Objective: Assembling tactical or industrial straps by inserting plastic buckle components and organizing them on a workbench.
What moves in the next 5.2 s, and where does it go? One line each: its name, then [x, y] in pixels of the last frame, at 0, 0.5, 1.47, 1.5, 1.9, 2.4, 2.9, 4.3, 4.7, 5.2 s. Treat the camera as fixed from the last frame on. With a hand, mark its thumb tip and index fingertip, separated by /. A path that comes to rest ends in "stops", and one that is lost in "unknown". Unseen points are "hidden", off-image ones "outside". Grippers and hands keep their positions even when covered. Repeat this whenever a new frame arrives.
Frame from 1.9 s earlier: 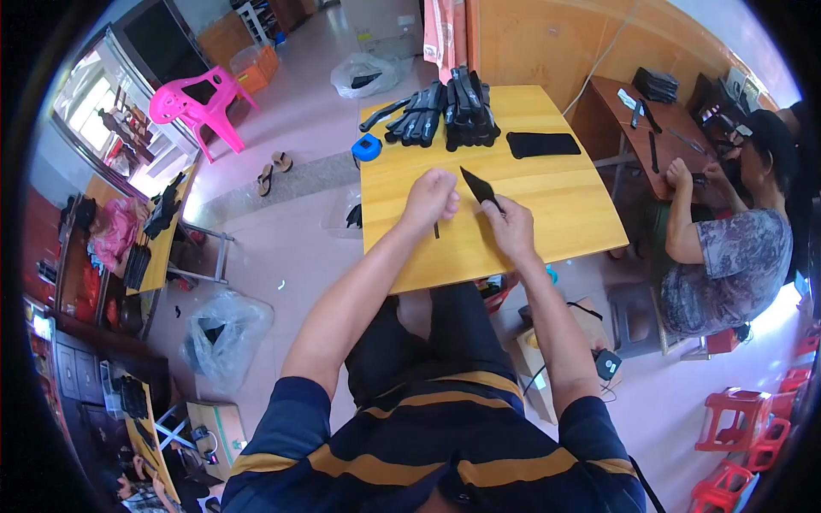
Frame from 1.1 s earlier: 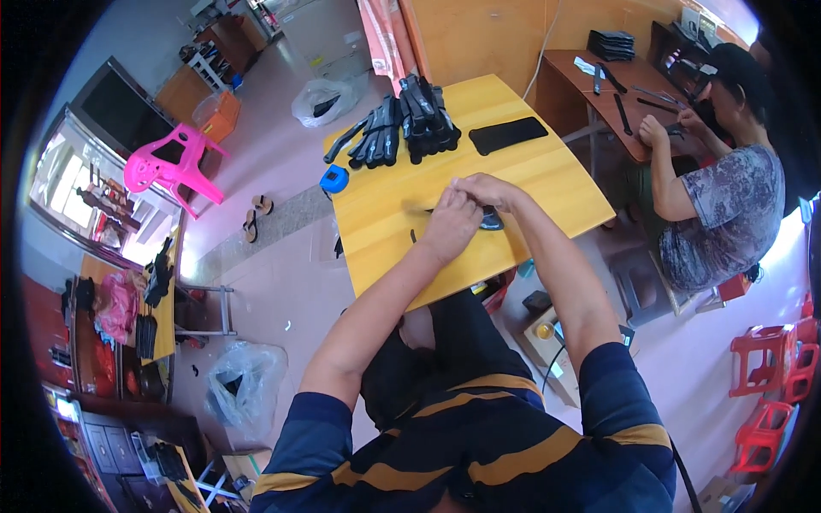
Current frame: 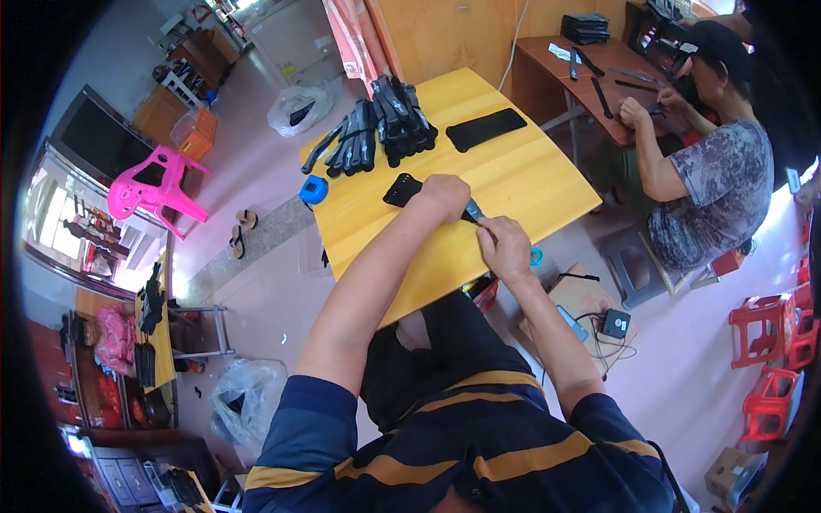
flat black strap set with glossy printed side: [434, 199] [422, 196] [443, 186] [442, 185] [444, 178] [436, 186] [433, 190] [434, 223] [417, 261] [385, 313]
left hand: [451, 209]/[453, 206] [452, 211]/[452, 203] [480, 218]/[477, 228] [481, 218]/[478, 228] [474, 220]/[469, 226] [473, 236]/[476, 219] [468, 234]/[473, 225] [443, 238]/[442, 229] [426, 280]/[427, 271] [398, 330]/[401, 321]
right hand: [484, 229]/[483, 222] [461, 214]/[469, 209] [468, 209]/[479, 211] [469, 209]/[480, 212] [466, 200]/[472, 209] [465, 203]/[476, 212] [464, 206]/[476, 212] [466, 259]/[462, 246] [481, 143]/[476, 125] [477, 128]/[480, 117]

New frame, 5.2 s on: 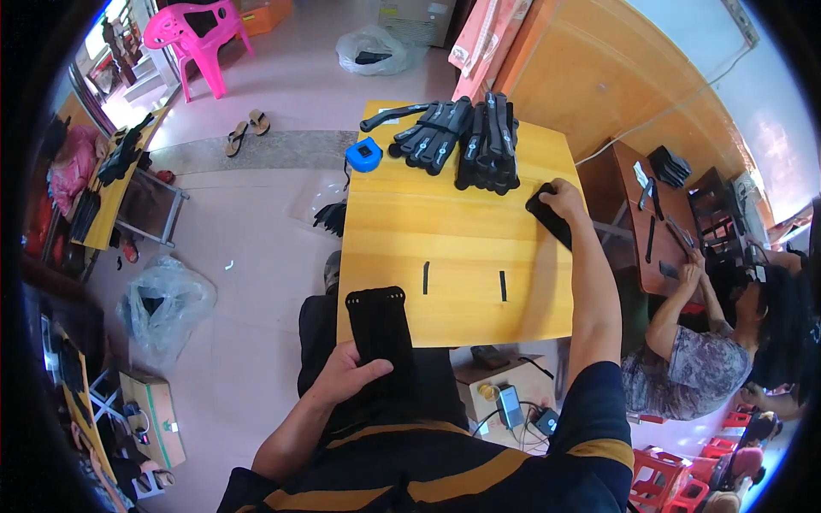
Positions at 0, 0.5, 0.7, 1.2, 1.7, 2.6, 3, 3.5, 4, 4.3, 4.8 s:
flat black strap set with glossy printed side: [382, 339] [412, 326] [425, 307] [454, 291] [449, 277] [455, 328] [465, 301] [447, 312] [419, 333] [393, 319] [398, 325]
flat black strap set: [553, 217] [541, 232] [543, 230] [538, 218] stops
left hand: [390, 364]/[394, 354] [408, 348]/[416, 324] [418, 326]/[423, 296] [440, 311]/[446, 293] [447, 340]/[472, 300] [453, 379]/[463, 308] [412, 300]/[423, 291] [402, 284]/[404, 281] [366, 295]/[394, 294] [354, 285]/[349, 273] [392, 287]/[375, 254]
right hand: [541, 197]/[549, 188] [569, 221]/[586, 220] [558, 222]/[562, 206] [565, 215]/[579, 205] [512, 297]/[510, 271] [504, 301]/[487, 300] [538, 302]/[523, 294] [514, 291]/[505, 299] [472, 302]/[452, 320] [445, 302]/[443, 309] [426, 300]/[431, 303]

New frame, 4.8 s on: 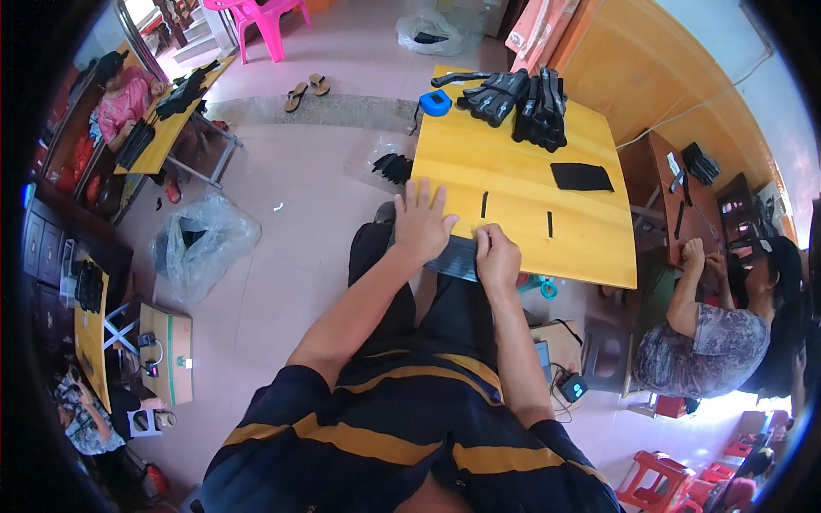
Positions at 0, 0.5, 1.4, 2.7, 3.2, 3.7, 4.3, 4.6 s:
flat black strap set with glossy printed side: [449, 258] [443, 250] [525, 226] [582, 178] [596, 170] stops
left hand: [451, 218]/[440, 185] [394, 205]/[381, 190] [479, 220]/[481, 221] [481, 281]/[485, 282] [480, 281]/[485, 283] [477, 282]/[482, 283] [484, 281]/[488, 282] [486, 282]/[489, 283]
right hand: [482, 229]/[486, 234] [486, 230]/[487, 232] [560, 241]/[556, 234] [608, 185]/[609, 190] [589, 170]/[615, 160] [561, 172]/[573, 163] [584, 167]/[599, 164] [589, 135]/[594, 132]

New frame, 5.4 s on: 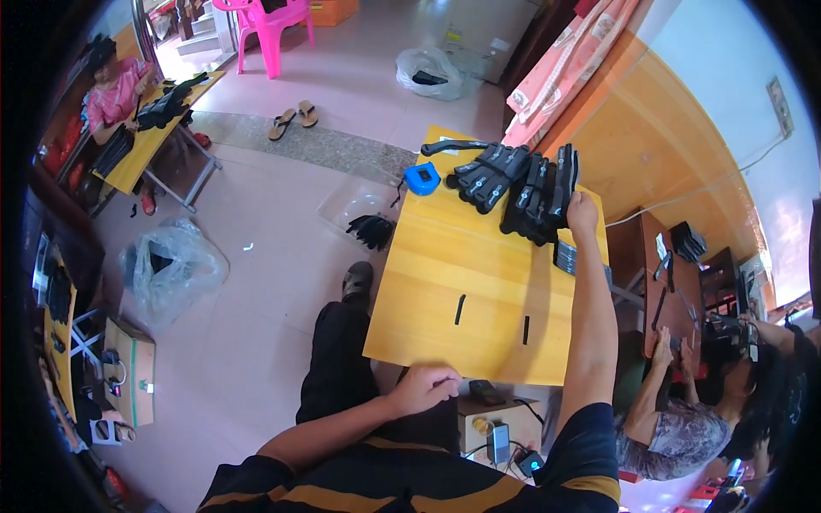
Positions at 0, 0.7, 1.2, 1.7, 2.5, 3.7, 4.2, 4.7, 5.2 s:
thick bundle of black straps: [563, 183] [553, 255] [470, 400] [530, 406] [567, 328] [550, 172] [545, 183] stops
thin stack of black logo straps: hidden hidden [439, 406] [400, 425] [247, 395] [292, 363] [363, 388] [466, 376] [468, 405]
left hand: [454, 383]/[459, 383] [450, 351]/[454, 324] [456, 415]/[459, 391] [424, 432]/[417, 421] [230, 383]/[224, 365] [286, 348]/[291, 334] [362, 368]/[366, 346] [407, 428]/[411, 412] [401, 430]/[409, 426]
right hand: [575, 190]/[574, 197] [568, 276]/[543, 262] [499, 420]/[473, 381] [564, 387]/[569, 369] [603, 311]/[600, 306] [543, 166]/[569, 164] [377, 413]/[366, 401] [465, 391]/[447, 375] [505, 401]/[488, 378]

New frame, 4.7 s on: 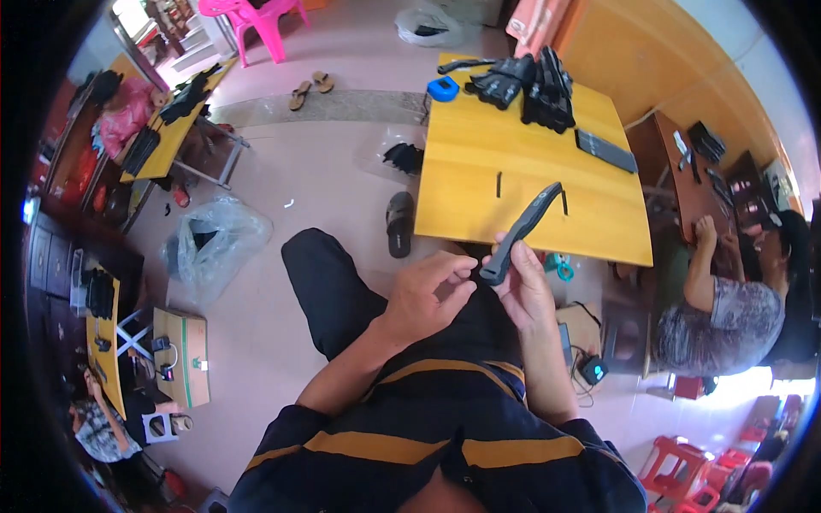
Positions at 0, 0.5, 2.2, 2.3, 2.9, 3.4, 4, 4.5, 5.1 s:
thin stack of black logo straps: [518, 232] [526, 257] [488, 289] [488, 288] [492, 295] [490, 299] [484, 299] [485, 298] [496, 284]
left hand: [471, 287]/[472, 264] [465, 296]/[472, 282] [480, 300]/[480, 285] [480, 299]/[479, 285] [478, 297]/[475, 292] [475, 302]/[470, 299] [468, 300]/[463, 301] [470, 306]/[462, 294] [472, 299]/[458, 299]
right hand: [520, 247]/[500, 237] [560, 252]/[539, 235] [488, 294]/[489, 284] [487, 294]/[490, 283] [483, 303]/[495, 286] [481, 308]/[492, 291] [478, 300]/[478, 289] [481, 298]/[480, 286] [475, 290]/[475, 293]

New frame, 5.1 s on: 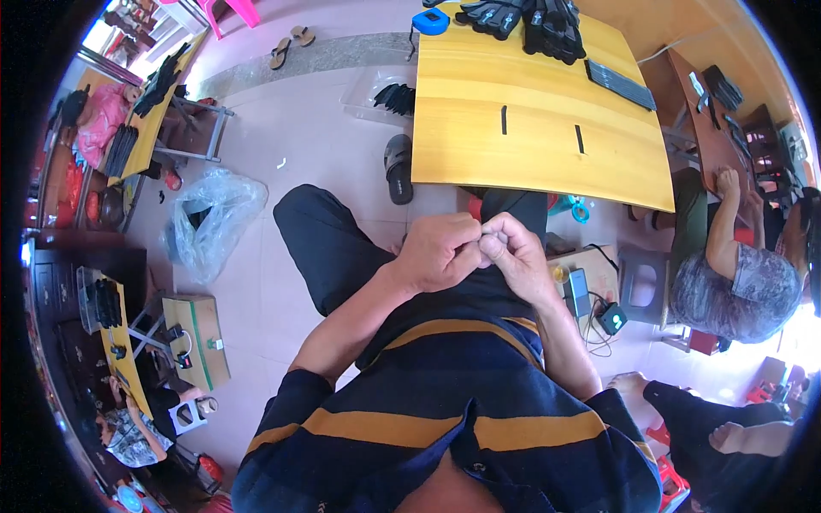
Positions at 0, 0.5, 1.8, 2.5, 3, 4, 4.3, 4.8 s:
thin stack of black logo straps: [506, 229] [515, 217] [492, 243] [474, 245] [469, 243] [498, 251] [495, 250] [486, 250]
single black strap with buckle: hidden [367, 198] [451, 77] [454, 51] [461, 48] stops
left hand: [479, 249]/[464, 250] [287, 193]/[287, 188] [403, 66]/[404, 72] [409, 59]/[403, 70] [462, 156]/[457, 141] [477, 249]/[476, 246] [479, 254]/[474, 251] [469, 257]/[464, 255]
right hand: [483, 239]/[482, 241] [577, 217]/[569, 221] [543, 231]/[534, 236] [526, 227]/[517, 233] [515, 226]/[508, 231] [493, 260]/[497, 240] [492, 260]/[494, 240] [483, 258]/[485, 240]

